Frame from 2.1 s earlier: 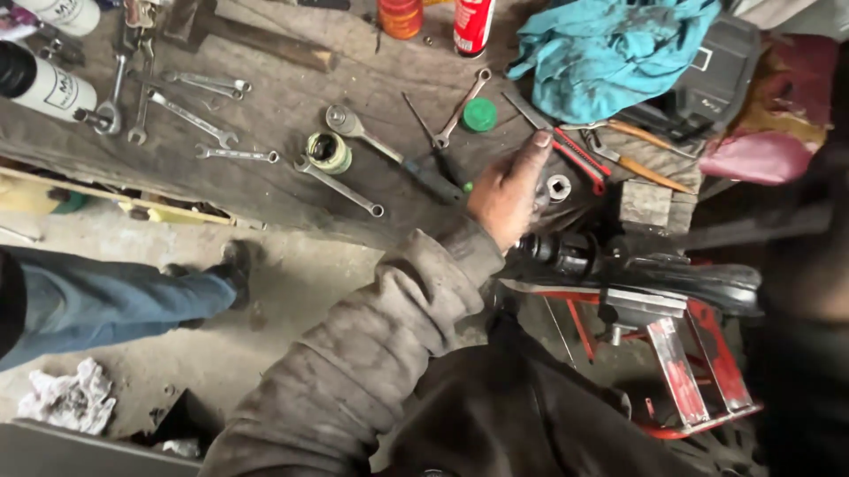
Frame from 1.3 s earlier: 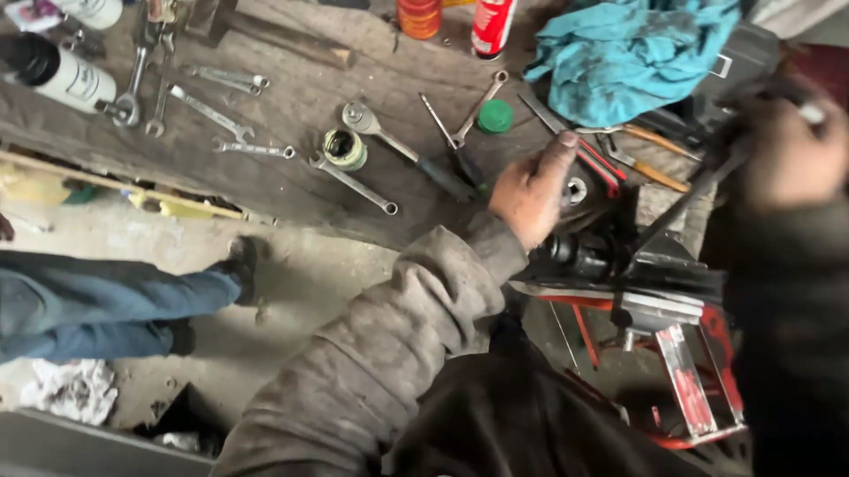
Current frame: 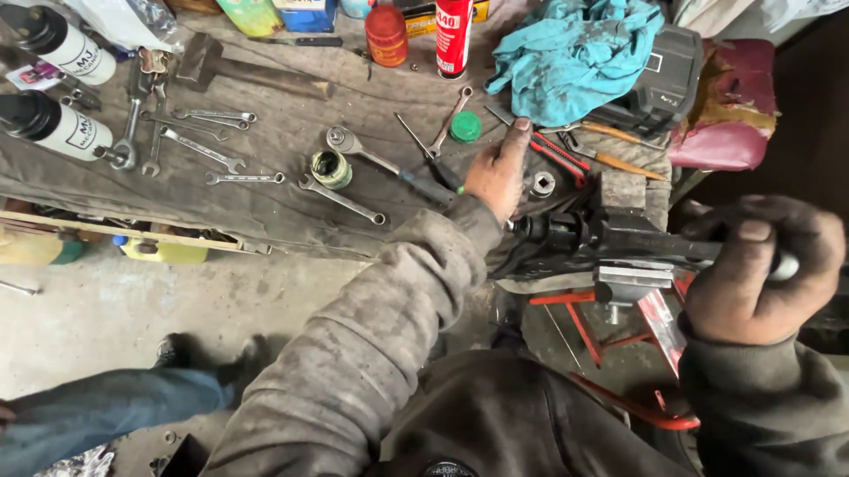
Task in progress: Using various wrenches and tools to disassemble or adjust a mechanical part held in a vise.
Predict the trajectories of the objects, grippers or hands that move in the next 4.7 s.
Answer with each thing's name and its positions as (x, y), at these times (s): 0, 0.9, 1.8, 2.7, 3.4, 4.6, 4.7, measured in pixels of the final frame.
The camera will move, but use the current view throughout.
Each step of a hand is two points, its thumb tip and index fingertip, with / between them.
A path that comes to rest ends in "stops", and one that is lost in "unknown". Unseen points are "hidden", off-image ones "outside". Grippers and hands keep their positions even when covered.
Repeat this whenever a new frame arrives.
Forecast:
large combination wrench: (696, 252) (590, 197) (683, 253) (706, 186) (698, 282) (673, 286) (679, 282)
left hand: (520, 123)/(519, 174) (517, 126)/(521, 172) (524, 118)/(527, 131) (530, 127)/(530, 136) stops
right hand: (754, 230)/(754, 225) (591, 131)/(598, 140) (720, 238)/(708, 241) (756, 112)/(745, 103) (738, 265)/(721, 269) (714, 280)/(706, 278) (717, 274)/(701, 275)

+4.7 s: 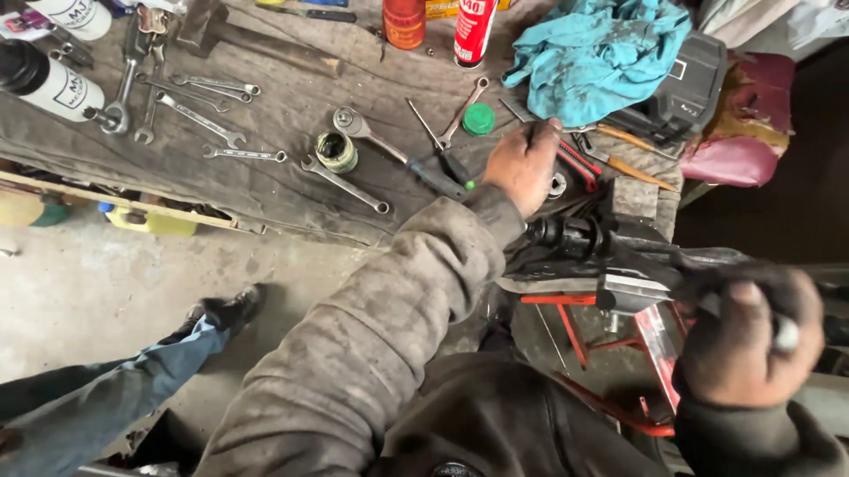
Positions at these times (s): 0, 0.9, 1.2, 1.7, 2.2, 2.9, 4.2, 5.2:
large combination wrench: (699, 297) (715, 215) (718, 304) (694, 297) (657, 221) (725, 212) (734, 214) (605, 196)
right hand: (742, 292)/(722, 291) (798, 179)/(779, 189) (782, 286)/(775, 278) (753, 289)/(744, 288) (713, 140)/(708, 146) (801, 148)/(782, 152) (803, 163)/(785, 153) (611, 112)/(618, 115)

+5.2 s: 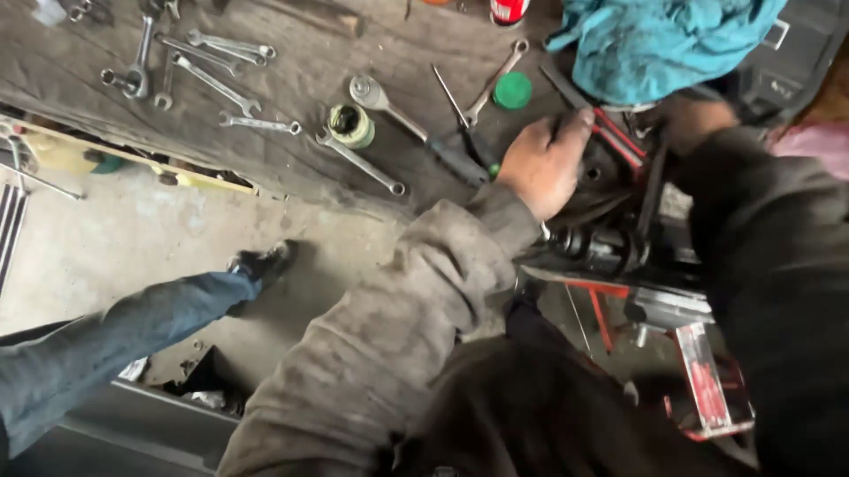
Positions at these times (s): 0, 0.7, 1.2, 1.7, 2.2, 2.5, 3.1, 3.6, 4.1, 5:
large combination wrench: (653, 186) (757, 352) (742, 341) (645, 186) (730, 190) (634, 358) (760, 177) (706, 161) (688, 162) (639, 372)
left hand: (587, 122)/(578, 134) (583, 107)/(584, 141) (588, 106)/(580, 119) (576, 116)/(568, 150) (591, 123)/(581, 145) (595, 110)/(591, 124) (578, 129)/(574, 164) (574, 139)/(570, 179) (572, 147)/(563, 189) (567, 138)/(553, 180)
right hand: (675, 85)/(683, 88) (835, 355)/(837, 326) (826, 335)/(789, 321) (668, 93)/(649, 99) (813, 114)/(825, 110) (713, 374)/(707, 384) outside (777, 31)/(767, 69) (737, 28)/(722, 64) (579, 454)/(601, 441)

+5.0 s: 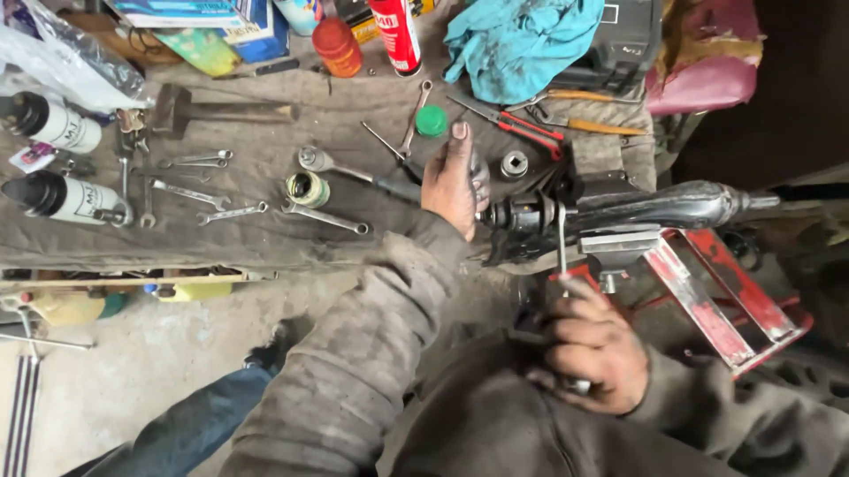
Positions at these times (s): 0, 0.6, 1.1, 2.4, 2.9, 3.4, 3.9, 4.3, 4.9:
large combination wrench: (564, 285) (657, 138) (576, 127) (563, 290) (575, 289) (581, 289) (591, 290) (608, 285) (626, 204)
small silver combination wrench: hidden hidden hidden (473, 249) (468, 182) (456, 235) (458, 238) (459, 185) (469, 236)
left hand: (456, 127)/(464, 165) (462, 121)/(467, 166) (458, 128)/(467, 170) (471, 282)/(461, 269) (474, 133)/(456, 125) (490, 296)/(469, 248) (452, 239)/(439, 243) (465, 147)/(452, 137) (487, 278)/(477, 216)
right hand: (538, 371)/(553, 353) outside/(711, 59) (585, 16)/(580, 61) (547, 333)/(531, 305) (573, 332)/(550, 312) (582, 332)/(561, 311) (582, 328)/(568, 309) (597, 308)/(581, 292) (597, 230)/(584, 209)

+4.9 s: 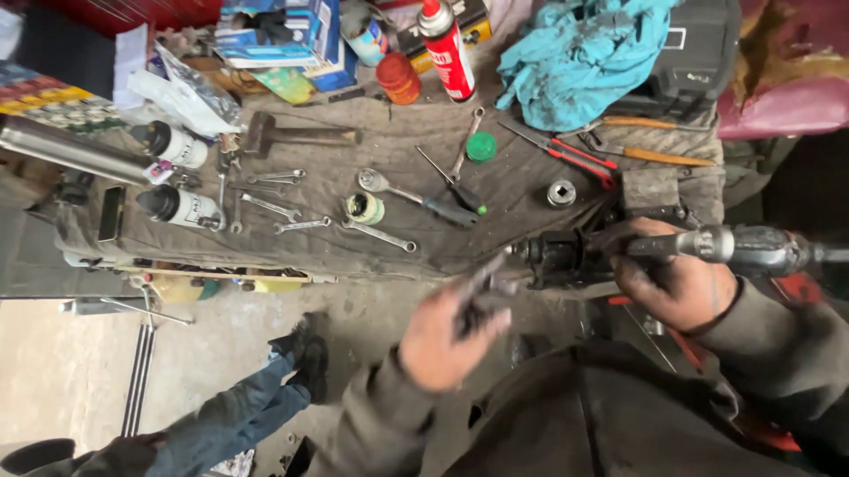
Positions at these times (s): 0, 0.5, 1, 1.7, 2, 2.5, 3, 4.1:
large combination wrench: (657, 245) (662, 192) (662, 194) (665, 194) (666, 190) (672, 187) (669, 189) (665, 191)
small silver combination wrench: (486, 274) (497, 275) (498, 272) (478, 236) (491, 243) (492, 229) (499, 250) (531, 298)
left hand: (502, 315)/(494, 255) (503, 314)/(485, 266) (515, 288)/(492, 279) (505, 276)/(496, 234) (517, 245)/(500, 233) (508, 231)/(496, 214) (505, 256)/(499, 243) (515, 236)/(502, 244)
right hand: (624, 271)/(611, 248) (618, 241)/(617, 221) (615, 241)/(619, 210) (616, 243)/(615, 220) stops

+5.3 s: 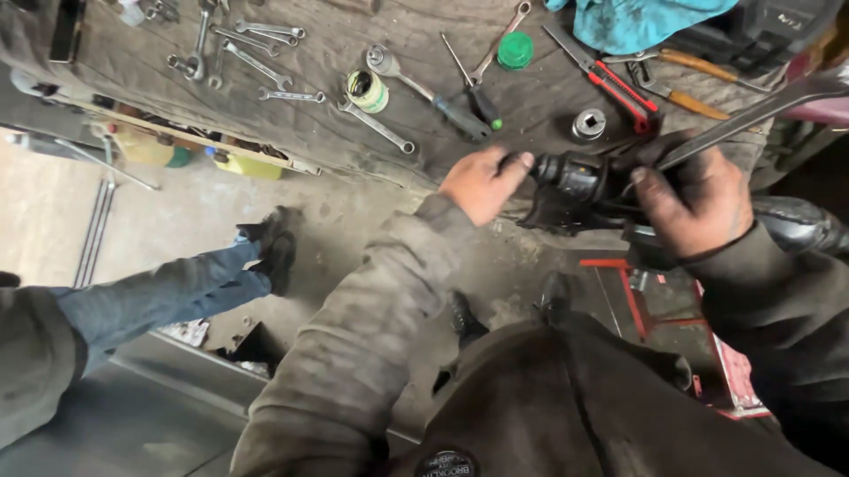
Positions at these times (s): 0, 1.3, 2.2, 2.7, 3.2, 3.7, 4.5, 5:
large combination wrench: (723, 133) hidden hidden hidden hidden hidden (694, 178) (685, 153)
small silver combination wrench: (532, 224) (532, 224) (437, 299) (413, 300) (399, 302) (415, 282) (500, 177) (533, 154)
left hand: (528, 156)/(518, 160) (426, 348)/(432, 360) (453, 308)/(445, 316) (431, 316)/(425, 323) (421, 319)/(415, 323) (454, 344)/(453, 341) (513, 206)/(507, 182) (558, 163)/(560, 142)
right hand: (644, 175)/(659, 155) (475, 216)/(485, 205) (456, 278)/(462, 272) (441, 274)/(448, 268) (438, 280)/(446, 275) (412, 212)/(421, 204) (684, 232)/(685, 212) (673, 183)/(683, 187)

